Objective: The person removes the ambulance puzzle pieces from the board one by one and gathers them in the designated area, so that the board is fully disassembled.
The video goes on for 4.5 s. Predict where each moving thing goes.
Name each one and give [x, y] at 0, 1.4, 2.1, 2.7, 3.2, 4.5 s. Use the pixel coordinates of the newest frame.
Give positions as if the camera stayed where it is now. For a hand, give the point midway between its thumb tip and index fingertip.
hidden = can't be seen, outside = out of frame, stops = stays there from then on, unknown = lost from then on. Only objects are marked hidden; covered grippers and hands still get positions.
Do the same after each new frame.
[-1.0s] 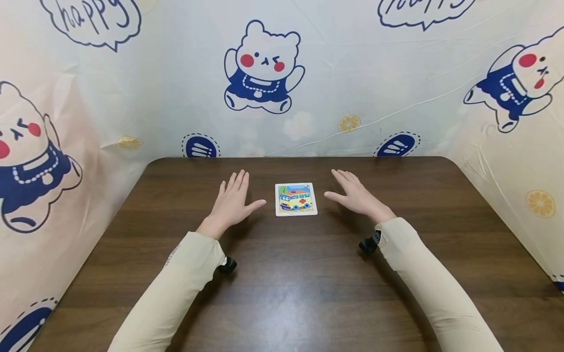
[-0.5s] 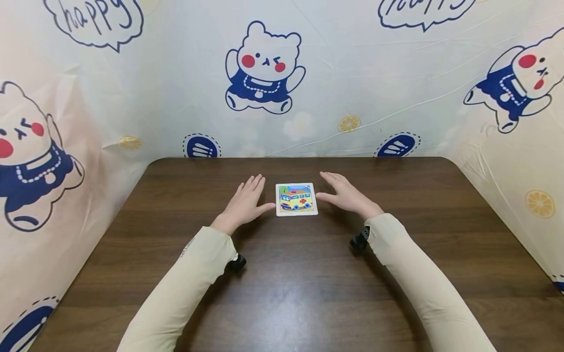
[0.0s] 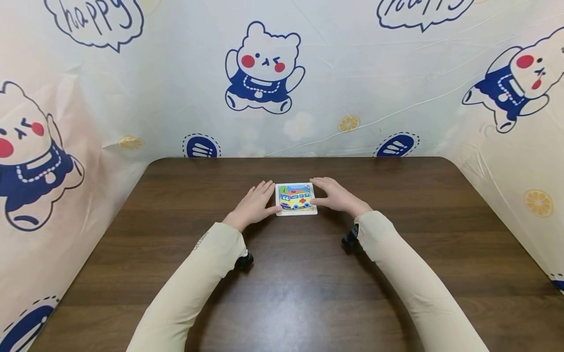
square ambulance puzzle board: [296, 199] [296, 203] [296, 212] [296, 221] [298, 229] [299, 233]
green corner puzzle piece: [285, 191] [285, 194] [284, 203] [284, 210] [285, 218] [286, 221]
blue and red edge puzzle piece: [295, 190] [295, 193] [296, 201] [295, 209] [296, 216] [299, 220]
blue and orange corner puzzle piece: [306, 191] [306, 194] [306, 202] [307, 209] [309, 217] [309, 221]
left hand: [270, 196] [272, 207] [271, 217] [271, 226] [272, 236] [275, 244]
right hand: [303, 191] [302, 203] [303, 212] [304, 222] [306, 231] [304, 231]

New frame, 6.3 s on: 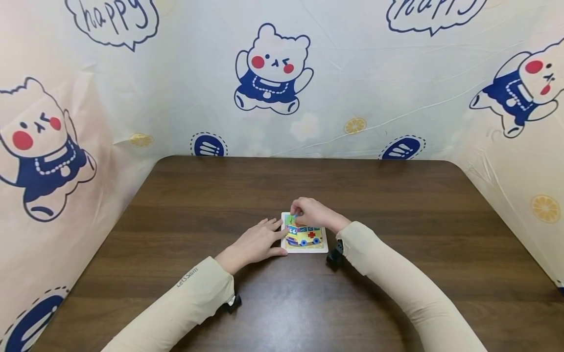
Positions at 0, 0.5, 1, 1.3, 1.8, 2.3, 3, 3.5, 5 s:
green corner puzzle piece: [291, 220] [291, 220] [291, 218] [292, 218] [299, 212] [317, 207] [333, 212] [334, 217] [336, 219]
right hand: [285, 219] [285, 218] [285, 217] [286, 217] [293, 210] [313, 205] [327, 210] [330, 215] [315, 209]

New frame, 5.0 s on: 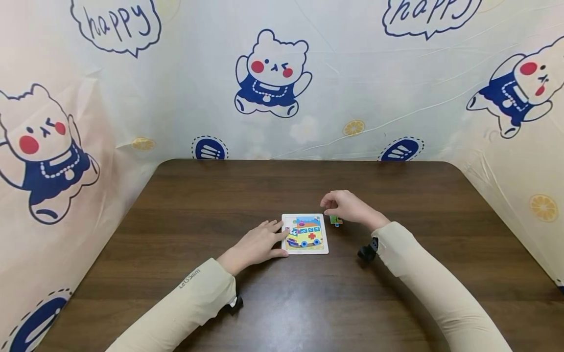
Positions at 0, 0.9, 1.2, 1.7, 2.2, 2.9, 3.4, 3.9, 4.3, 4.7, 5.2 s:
blue and red edge puzzle piece: [303, 221] [303, 221] [303, 221] [303, 221] [302, 220] [303, 220] [303, 219] [310, 216] [321, 212] [331, 212] [344, 213]
right hand: [316, 211] [295, 221] [291, 224] [288, 226] [288, 226] [291, 223] [294, 222] [301, 218] [312, 215] [323, 214] [337, 216]

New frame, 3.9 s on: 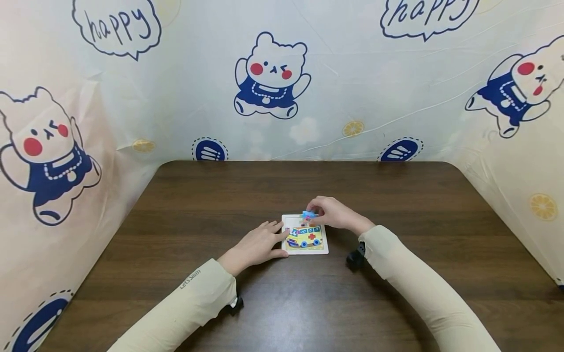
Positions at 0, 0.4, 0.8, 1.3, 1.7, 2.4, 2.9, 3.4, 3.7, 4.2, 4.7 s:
blue and red edge puzzle piece: [309, 216] [320, 213] [330, 212] [344, 214] [350, 216] [354, 219] [354, 219] [354, 220] [354, 220] hidden hidden
right hand: [300, 218] [312, 216] [323, 215] [337, 216] [344, 218] [347, 221] [348, 221] [345, 214] [338, 212] [326, 213] [314, 217]

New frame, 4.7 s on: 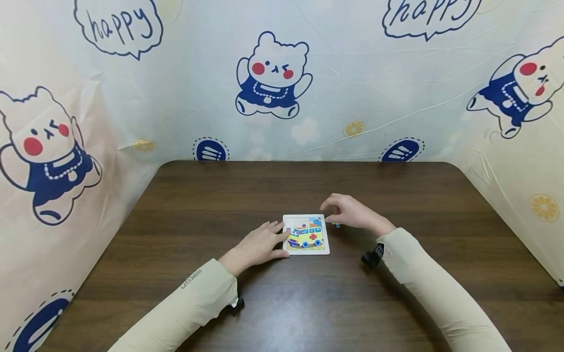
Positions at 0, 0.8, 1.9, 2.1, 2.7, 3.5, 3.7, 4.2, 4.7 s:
right hand: [315, 216] [305, 228] [305, 226] [304, 225] [306, 223] stops

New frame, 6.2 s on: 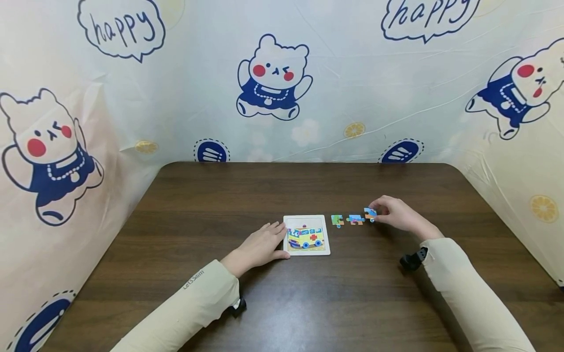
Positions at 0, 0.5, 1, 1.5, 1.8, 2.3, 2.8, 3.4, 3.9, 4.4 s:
right hand: [365, 214] [368, 219] [369, 220] [369, 220] [369, 217] [361, 211] [343, 210] [323, 218] [308, 225] [296, 231]

